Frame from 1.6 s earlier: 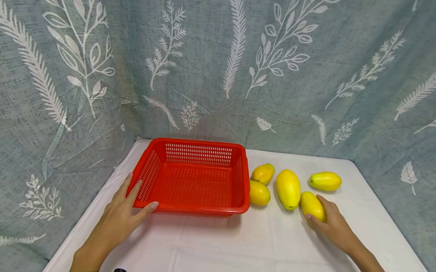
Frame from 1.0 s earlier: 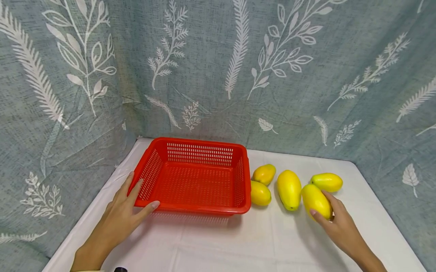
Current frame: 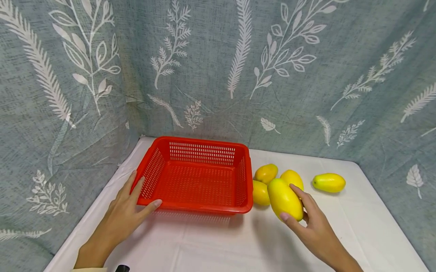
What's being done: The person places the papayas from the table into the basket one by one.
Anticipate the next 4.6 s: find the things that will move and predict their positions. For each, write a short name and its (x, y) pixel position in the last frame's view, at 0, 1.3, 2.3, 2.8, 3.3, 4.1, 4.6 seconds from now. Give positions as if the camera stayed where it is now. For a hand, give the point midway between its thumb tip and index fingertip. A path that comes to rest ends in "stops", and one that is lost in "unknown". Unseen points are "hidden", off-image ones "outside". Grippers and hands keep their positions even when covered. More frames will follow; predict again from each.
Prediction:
small yellow papaya: (285, 200) (208, 185) (172, 177) (163, 182) (165, 186) (164, 189) (165, 191)
right hand: (274, 195) (199, 179) (164, 174) (157, 182) (160, 185) (161, 185) (162, 180)

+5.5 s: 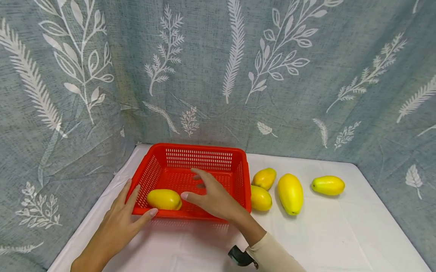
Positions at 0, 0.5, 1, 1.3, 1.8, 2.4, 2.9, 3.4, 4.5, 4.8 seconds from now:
right hand: (178, 179) (202, 183) (232, 193) (247, 199) (258, 199) (271, 192) (279, 189) (281, 187) stops

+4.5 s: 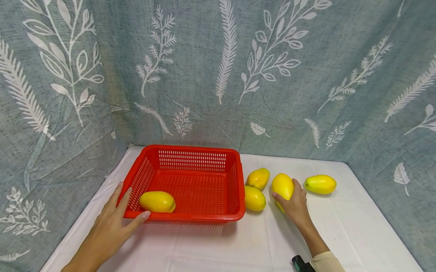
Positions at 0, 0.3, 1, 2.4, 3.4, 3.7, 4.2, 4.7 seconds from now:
large yellow papaya: (283, 192) (282, 192) (283, 188) (258, 190) (210, 188) (199, 185) (188, 183) (183, 187)
right hand: (274, 185) (274, 186) (275, 182) (248, 182) (202, 179) (192, 177) (182, 179) (177, 184)

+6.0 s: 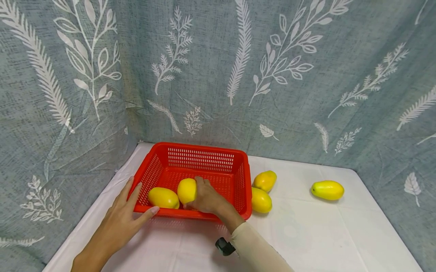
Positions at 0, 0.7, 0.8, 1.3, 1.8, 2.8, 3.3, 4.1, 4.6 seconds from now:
right hand: (183, 190) (184, 186) (184, 184) (190, 179) (206, 175) (250, 191) (258, 193) (255, 192) (251, 193)

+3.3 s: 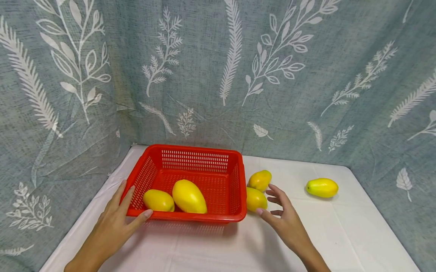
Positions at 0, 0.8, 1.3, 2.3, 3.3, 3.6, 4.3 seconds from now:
green-tipped yellow papaya: (255, 200) (255, 200) (255, 199) (254, 198) (265, 195) (266, 195) (248, 188)
right hand: (252, 193) (250, 192) (245, 193) (244, 195) (256, 191) (256, 191) (239, 185)

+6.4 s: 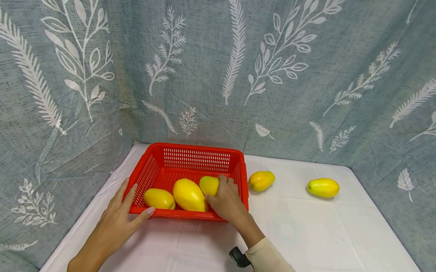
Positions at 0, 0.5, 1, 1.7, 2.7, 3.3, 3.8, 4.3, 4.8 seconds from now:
right hand: (205, 186) (203, 194) (203, 196) (203, 188) (234, 178) (275, 189) (300, 197) (313, 193) (314, 188)

